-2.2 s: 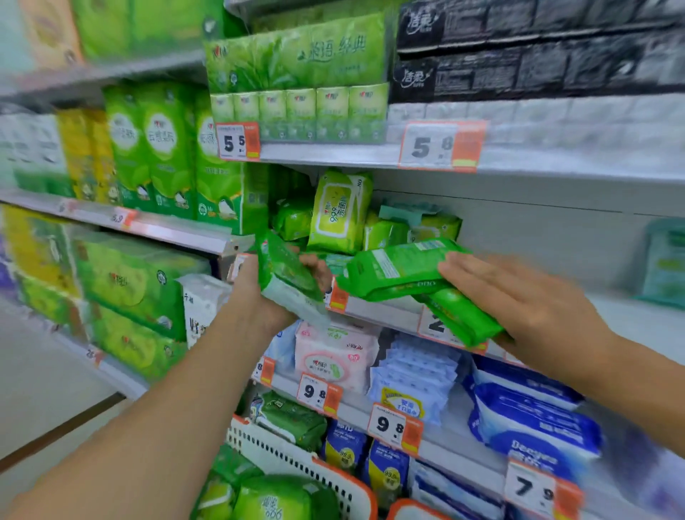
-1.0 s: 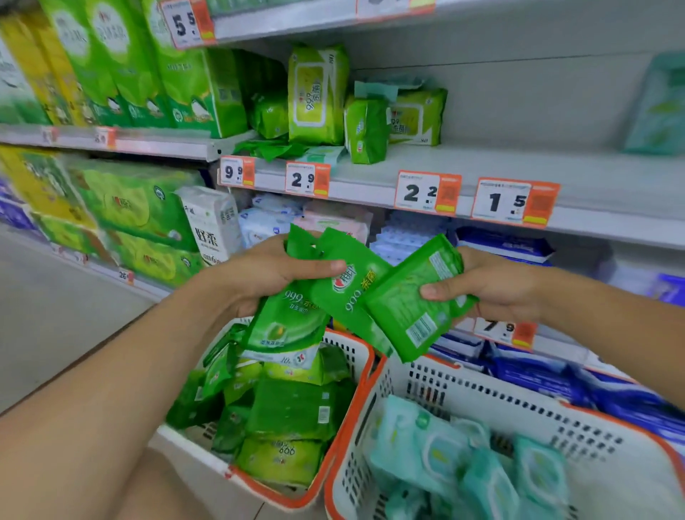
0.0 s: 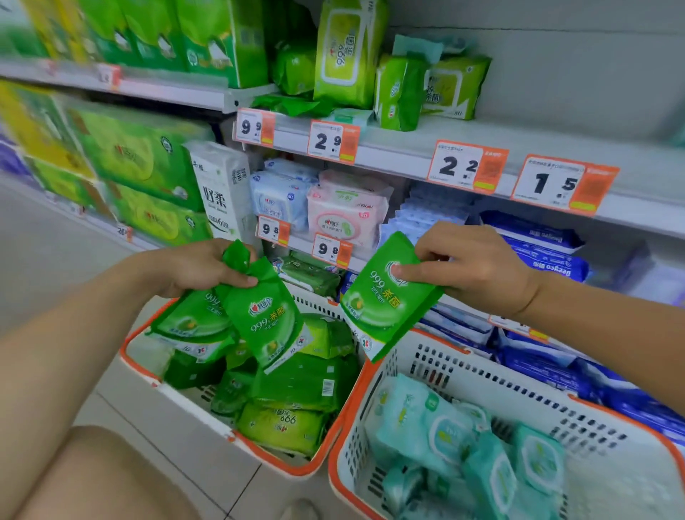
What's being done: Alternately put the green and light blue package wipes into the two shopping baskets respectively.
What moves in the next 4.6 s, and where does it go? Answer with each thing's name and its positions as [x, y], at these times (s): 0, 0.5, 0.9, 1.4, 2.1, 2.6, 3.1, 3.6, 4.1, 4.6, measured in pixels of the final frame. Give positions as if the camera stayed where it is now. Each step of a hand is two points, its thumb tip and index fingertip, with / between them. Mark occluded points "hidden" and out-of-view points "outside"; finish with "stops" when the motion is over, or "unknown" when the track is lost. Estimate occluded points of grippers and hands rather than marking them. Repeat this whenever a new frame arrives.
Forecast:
small green wipes packet: [195, 318] [213, 322] hidden hidden hidden hidden hidden hidden hidden hidden
small green wipes packet: [387, 295] [289, 350] hidden hidden hidden hidden hidden hidden hidden hidden
light blue wipes packet: [417, 47] [417, 47] [417, 47] [417, 47] [474, 46] [375, 64] [359, 77] [370, 70] [477, 246] [496, 361]
light blue wipes packet: [455, 45] [455, 45] [455, 45] [455, 45] [455, 45] [455, 45] [441, 31] [450, 40] [549, 328] [613, 433]
left hand: [259, 288]/[255, 278] [247, 295]/[252, 265] [358, 149]/[359, 121] [392, 141]/[381, 130] [427, 71]/[381, 14] [384, 66]/[376, 74] [362, 75]/[359, 77] [372, 73]/[365, 72] [471, 248]/[469, 238] [484, 353]/[502, 347]
right hand: [419, 253]/[396, 257] [354, 363]/[314, 321] [437, 190]/[431, 176] [361, 74]/[416, 35] [500, 13]/[485, 32] [459, 63]/[440, 55] [457, 70]/[460, 46] [498, 30]/[490, 48] [550, 248]/[541, 269] [585, 344]/[593, 352]

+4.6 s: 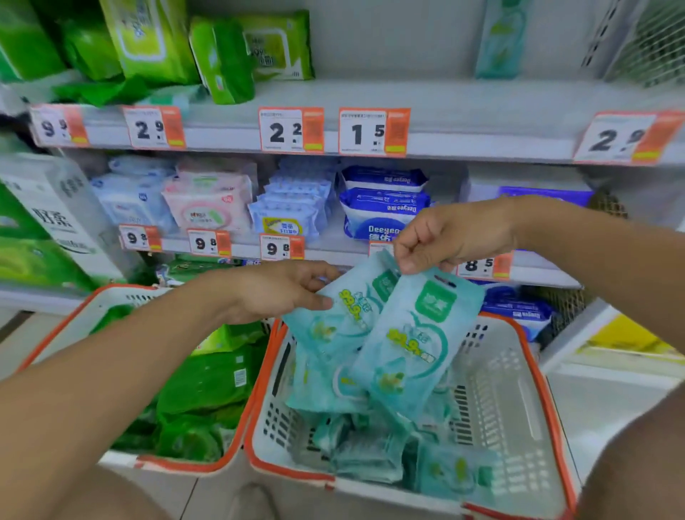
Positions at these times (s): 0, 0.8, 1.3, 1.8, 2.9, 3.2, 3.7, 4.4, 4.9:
light blue wipes packet: [503, 38] [503, 38] [405, 42] [351, 233] hidden hidden hidden hidden hidden
large green lidded wipes pack: [223, 59] [223, 59] [223, 59] [223, 59] [219, 52] [124, 44] outside outside outside
large green lidded wipes pack: [150, 34] [150, 34] [150, 34] [150, 34] [150, 34] [150, 34] [158, 24] [216, 10] [221, 79]
left hand: [332, 304]/[349, 294] [426, 110]/[412, 108] [404, 124]/[383, 110] [302, 212]/[303, 212] [186, 109]/[182, 113] [98, 51]/[131, 69] outside/[24, 140] outside/[29, 124] outside
right hand: [395, 272]/[404, 277] [467, 39]/[496, 38] [407, 46]/[396, 40] [352, 235]/[335, 221] [217, 39]/[258, 28] [175, 23]/[178, 43] [93, 6]/[134, 22] outside [191, 51]/[192, 58]

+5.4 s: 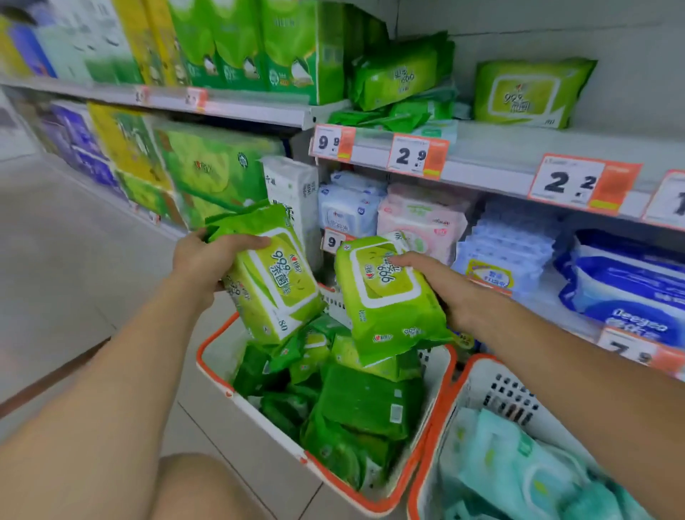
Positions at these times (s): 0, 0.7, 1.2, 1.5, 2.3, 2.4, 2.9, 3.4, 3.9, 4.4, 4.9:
large green lidded wipes pack: [268, 273] [266, 345] stops
large green lidded wipes pack: [390, 297] hidden hidden hidden [311, 351] stops
large green lidded wipes pack: [530, 93] [530, 93] [530, 93] [520, 90] [506, 166] [444, 196] hidden hidden hidden hidden [383, 414]
large green lidded wipes pack: [401, 72] [401, 72] [401, 72] [401, 72] [401, 72] [401, 72] [401, 72] [401, 72] [366, 80] [389, 71] [369, 207]
left hand: [269, 240]/[235, 230] [506, 157]/[495, 107] [525, 176]/[494, 158] [525, 175]/[491, 159] [481, 126]/[464, 130] [421, 159]/[402, 133] [371, 208]/[363, 194] [407, 146]/[390, 127] [405, 144]/[390, 123] [380, 142]/[335, 62] [348, 201]/[340, 207]
right hand: [385, 264]/[373, 279] [542, 113]/[543, 99] [537, 94]/[567, 88] [522, 94]/[537, 93] [567, 129]/[522, 139] [491, 158]/[465, 163] [424, 227]/[424, 214] [422, 100]/[415, 43] [385, 97]/[376, 51] [422, 139]/[415, 57] [411, 113]/[407, 169]

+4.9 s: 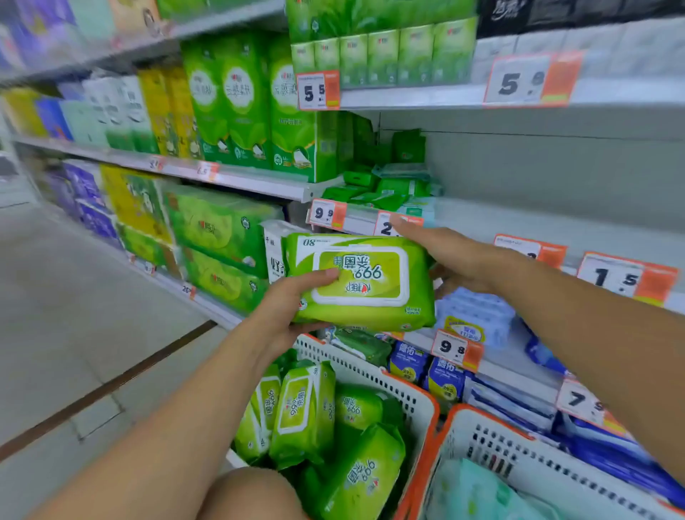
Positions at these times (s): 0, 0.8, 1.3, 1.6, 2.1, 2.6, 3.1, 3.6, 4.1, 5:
large green lidded wipes pack: [360, 282] [342, 421] hidden hidden hidden [345, 421] stops
small green wipes packet: hidden hidden [348, 186] [364, 176] [364, 175] [375, 208] [342, 290] [324, 309] [300, 353] hidden
small green wipes packet: hidden [398, 187] [398, 187] [396, 190] [402, 184] [422, 188] [354, 247] [409, 276] [418, 366] hidden
left hand: [343, 277]/[335, 277] [313, 386]/[279, 392] [392, 212]/[378, 200] [389, 208]/[376, 197] [389, 198]/[373, 196] [373, 188]/[385, 192] [356, 251]/[319, 232] [303, 288]/[313, 280] [300, 332]/[300, 322] [381, 188]/[373, 182]
right hand: [390, 214]/[388, 248] [363, 380]/[358, 351] [393, 212]/[403, 189] [405, 206]/[407, 190] [401, 188]/[408, 184] [432, 199]/[429, 186] [402, 283]/[389, 247] [435, 250]/[425, 264] [414, 326]/[408, 322] [402, 194]/[408, 181]

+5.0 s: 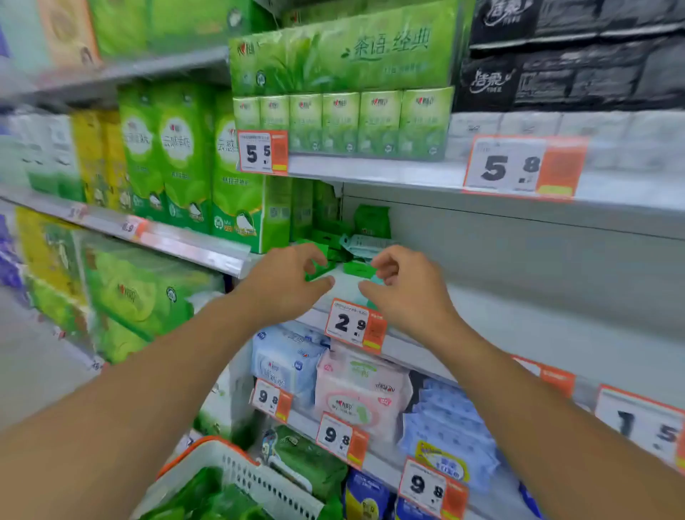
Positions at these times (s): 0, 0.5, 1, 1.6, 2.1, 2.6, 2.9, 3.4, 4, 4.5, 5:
small green wipes packet: [312, 268] [318, 265] [325, 270] [328, 274] [257, 321] outside outside outside [178, 421] hidden hidden
small green wipes packet: [330, 242] [330, 242] [322, 246] [332, 240] [384, 284] [414, 474] [436, 453] [364, 503] [257, 452] hidden hidden
small green wipes packet: hidden hidden hidden hidden [305, 279] [352, 511] [377, 506] hidden hidden hidden hidden
left hand: [333, 278]/[325, 267] [323, 277]/[300, 265] [312, 278]/[302, 273] [323, 277]/[314, 266] [233, 267]/[224, 293] [255, 437]/[254, 461] [269, 465]/[272, 487] [242, 455]/[231, 489] [151, 426]/[158, 418] [233, 429]/[235, 427] [360, 287]/[330, 284]
right hand: [361, 287]/[369, 270] [342, 238]/[368, 193] [311, 254]/[332, 236] [345, 247]/[346, 236] [383, 304]/[391, 280] [423, 455]/[402, 428] [415, 440]/[399, 454] [359, 433]/[367, 458] [292, 432]/[263, 402] [317, 426]/[297, 426] [386, 269]/[403, 223]

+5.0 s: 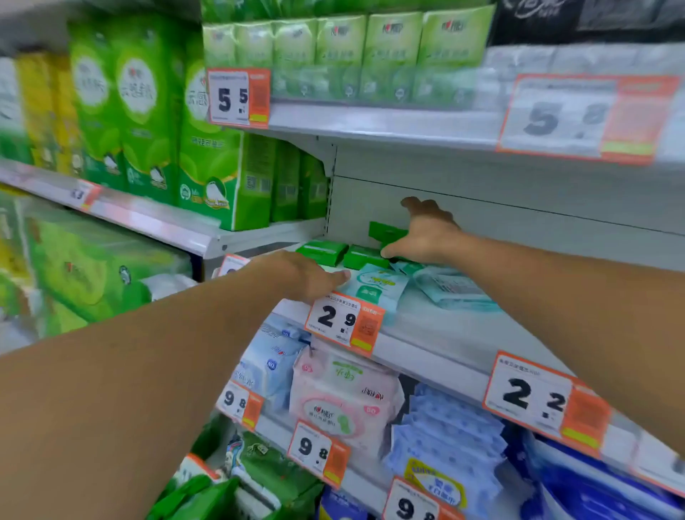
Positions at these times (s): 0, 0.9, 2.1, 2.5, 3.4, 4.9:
small green wipes packet: [321, 253] [324, 230] outside outside outside outside
small green wipes packet: [385, 232] [392, 213] outside outside outside outside
small green wipes packet: [405, 249] [405, 242] outside outside [231, 489] outside
left hand: [351, 275]/[315, 271] [317, 198]/[306, 213] [269, 469]/[269, 496] [257, 514]/[247, 508] [79, 453]/[15, 473] outside
right hand: [381, 256]/[404, 204] [423, 225]/[436, 239] [349, 503]/outside outside/[299, 513] [278, 456]/[229, 428] outside

